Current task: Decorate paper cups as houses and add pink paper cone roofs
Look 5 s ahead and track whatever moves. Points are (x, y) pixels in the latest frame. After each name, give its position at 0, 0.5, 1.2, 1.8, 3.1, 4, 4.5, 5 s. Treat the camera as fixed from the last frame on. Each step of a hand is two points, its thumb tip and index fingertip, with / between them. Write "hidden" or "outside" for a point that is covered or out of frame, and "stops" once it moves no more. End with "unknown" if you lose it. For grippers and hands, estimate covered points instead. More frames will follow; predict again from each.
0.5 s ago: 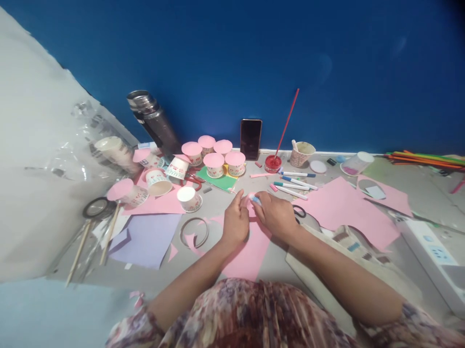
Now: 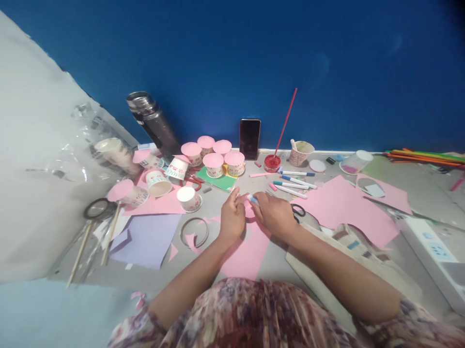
white glue tube with blue label: (254, 200) (297, 169) (318, 163) (308, 167) (272, 216) (280, 203) stops
decorated white paper cup: (188, 198) (188, 198) (188, 198) (187, 200) (254, 188) (248, 208) (248, 212) (247, 214)
left hand: (244, 204)/(241, 186) (242, 200)/(244, 194) (225, 207)/(213, 189) (191, 201)/(179, 190) (248, 200)/(249, 202) (236, 196)/(230, 210) (237, 199)/(230, 213) (240, 202)/(231, 211)
right hand: (252, 204)/(257, 200) (292, 173)/(294, 168) (312, 164)/(314, 164) (303, 169)/(304, 166) (266, 205)/(264, 210) (273, 203)/(272, 205) stops

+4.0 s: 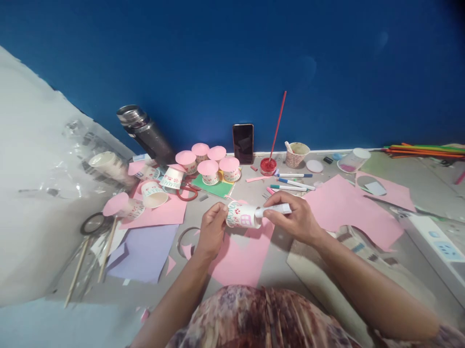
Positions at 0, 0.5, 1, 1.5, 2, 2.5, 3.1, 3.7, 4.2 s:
white glue tube with blue label: (275, 210) (274, 206) (274, 208) (268, 225) (271, 208) (262, 222) (260, 232) (270, 209) (263, 224)
decorated white paper cup: (243, 216) (244, 219) (243, 222) (240, 223) (240, 224) (232, 216) (236, 217) (236, 223) (238, 225)
left hand: (230, 205)/(226, 219) (232, 206)/(226, 221) (235, 210)/(227, 219) (234, 210)/(231, 215) (234, 210)/(233, 212) (226, 205)/(222, 211) (229, 207)/(221, 218) (229, 211)/(222, 219) (235, 213)/(227, 221)
right hand: (267, 210)/(267, 211) (268, 204)/(268, 209) (267, 208)/(266, 210) (258, 231)/(257, 232) (264, 211)/(262, 209) (252, 227)/(250, 222) (250, 233)/(245, 228) (261, 211)/(259, 209) (253, 232)/(250, 226)

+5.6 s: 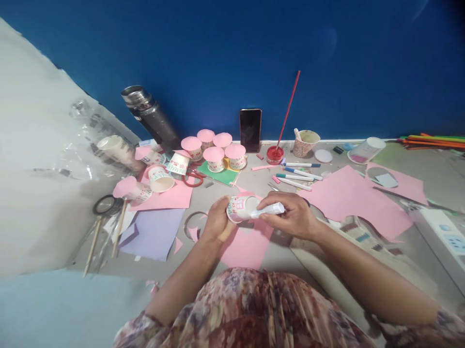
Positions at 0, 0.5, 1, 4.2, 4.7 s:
white glue tube with blue label: (270, 210) (276, 199) (265, 218) (335, 185) (333, 187)
decorated white paper cup: (243, 209) (240, 207) (239, 206) (230, 199) (227, 197)
left hand: (235, 197)/(230, 203) (233, 194)/(232, 198) (231, 195)/(223, 206) (218, 193)/(223, 185) unknown
right hand: (260, 214)/(258, 212) (266, 202)/(263, 201) (256, 222)/(251, 216) (335, 188)/(332, 184) (314, 176)/(312, 179)

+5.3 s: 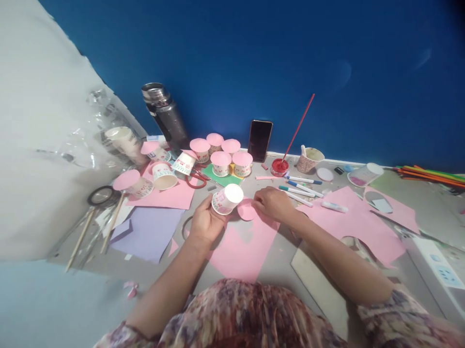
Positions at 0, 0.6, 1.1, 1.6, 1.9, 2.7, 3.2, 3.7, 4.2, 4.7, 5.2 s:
pink paper cone roof: (246, 209) (244, 190) (239, 194) (238, 196) (237, 196) (246, 203) (245, 204) (245, 203) (246, 205) (231, 196) (224, 198)
decorated white paper cup: (227, 199) (234, 201) (233, 203) (233, 204) (234, 205) (242, 213) (239, 214) (239, 214) (238, 214) (238, 207) (239, 204)
left hand: (212, 194)/(219, 185) (220, 195)/(229, 188) (224, 197)/(228, 192) (225, 197)/(230, 193) (226, 197)/(232, 192) (233, 203)/(244, 199) (232, 203)/(239, 197) (231, 203)/(240, 198) (231, 202)/(238, 199) (228, 200)/(231, 188) (230, 201)/(232, 196)
right hand: (256, 200)/(258, 204) (255, 196)/(254, 196) (251, 202)/(245, 201) (249, 205)/(243, 209) (247, 208)/(245, 206) (248, 209)/(241, 193) (245, 210)/(241, 194) (245, 212)/(242, 194) (245, 213)/(241, 196) (253, 193)/(254, 198) (249, 201)/(252, 210)

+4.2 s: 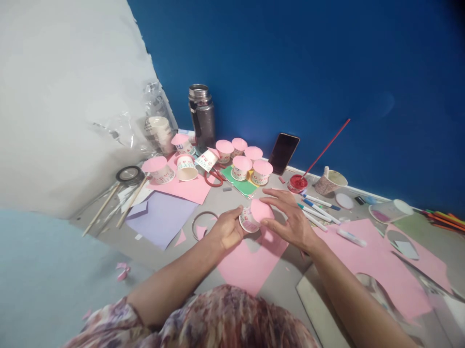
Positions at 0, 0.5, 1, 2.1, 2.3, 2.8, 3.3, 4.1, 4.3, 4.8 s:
pink paper cone roof: (262, 212) (246, 200) (241, 200) (240, 199) (241, 199) (241, 200) (238, 201) (239, 203) (239, 200) (251, 194)
decorated white paper cup: (250, 219) (251, 213) (254, 210) (254, 207) (255, 207) (255, 208) (252, 210) (252, 213) (253, 207) (264, 204)
left hand: (245, 207)/(252, 204) (243, 203)/(247, 193) (245, 205)/(247, 200) (231, 188)/(248, 186) (228, 186)/(249, 188) (229, 186)/(250, 188) (226, 187)/(248, 188) (230, 189)/(251, 193) (228, 186)/(246, 189) (228, 192)/(233, 180)
right hand: (260, 220)/(258, 202) (271, 202)/(269, 207) (269, 208)/(267, 218) (261, 226)/(261, 234) (261, 227)/(260, 236) (261, 229)/(257, 237) (255, 233)/(254, 238) (256, 234)/(253, 240) (259, 226)/(258, 234) (277, 202)/(274, 210)

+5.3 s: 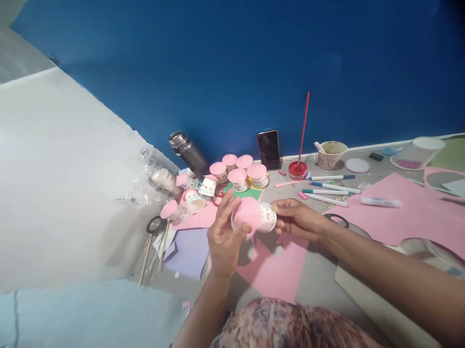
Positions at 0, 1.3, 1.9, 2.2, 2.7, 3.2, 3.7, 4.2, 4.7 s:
pink paper cone roof: (246, 216) (271, 216) (268, 211) (268, 221) (268, 221) (265, 198) (269, 190) (278, 200) (278, 200)
decorated white paper cup: (265, 217) (280, 224) (274, 224) (282, 225) (280, 228) (270, 215) (267, 208) stops
left hand: (248, 220)/(238, 202) (260, 225)/(258, 203) (255, 224)/(251, 200) (273, 240)/(271, 205) (273, 241)/(269, 205) (262, 231)/(245, 191) (258, 215)/(259, 216) (261, 219)/(266, 223) (265, 220)/(268, 223)
right hand: (270, 208)/(274, 217) (276, 208)/(275, 214) (276, 206)/(276, 210) (273, 208)/(275, 214) (273, 208)/(277, 215) (275, 202)/(275, 205) unknown

